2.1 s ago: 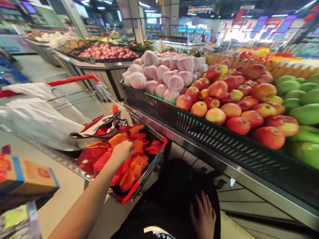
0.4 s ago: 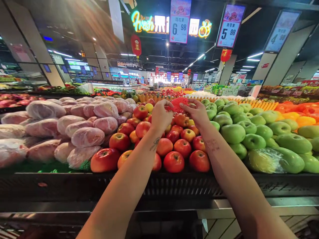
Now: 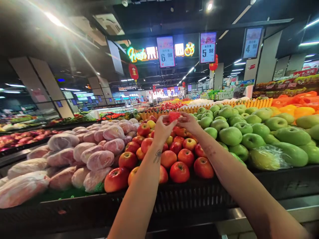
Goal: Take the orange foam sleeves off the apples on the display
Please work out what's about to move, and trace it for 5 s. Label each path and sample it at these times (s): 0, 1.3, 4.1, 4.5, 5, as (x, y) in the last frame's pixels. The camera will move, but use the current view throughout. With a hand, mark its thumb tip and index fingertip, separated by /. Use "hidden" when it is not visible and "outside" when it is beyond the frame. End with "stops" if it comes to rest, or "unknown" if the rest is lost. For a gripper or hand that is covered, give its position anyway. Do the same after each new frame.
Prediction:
orange-red foam net sleeve: (173, 118) (181, 128) (172, 130) (170, 133) (174, 129)
red apple: hidden (157, 136) (170, 135) (170, 135) (175, 131)
left hand: (174, 120)/(171, 118) (161, 148)/(158, 139) (162, 123)/(161, 124) unknown
right hand: (174, 125)/(176, 114) (182, 122)/(183, 122) (174, 126)/(173, 126) (172, 126)/(173, 127) (177, 127)/(177, 126)

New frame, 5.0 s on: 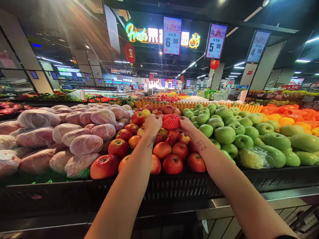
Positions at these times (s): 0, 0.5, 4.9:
orange-red foam net sleeve: (171, 121) (172, 114) (174, 119)
left hand: (162, 115)/(161, 119) (166, 106)/(171, 114) (176, 128)/(177, 110)

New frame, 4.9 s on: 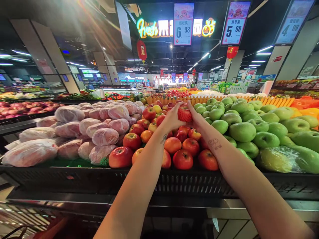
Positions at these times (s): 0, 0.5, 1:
orange-red foam net sleeve: (185, 114) (189, 120) (189, 120)
red apple: (185, 115) (189, 121) (189, 121)
left hand: (187, 123)/(188, 104) (155, 114)/(144, 102) (156, 117)/(145, 109)

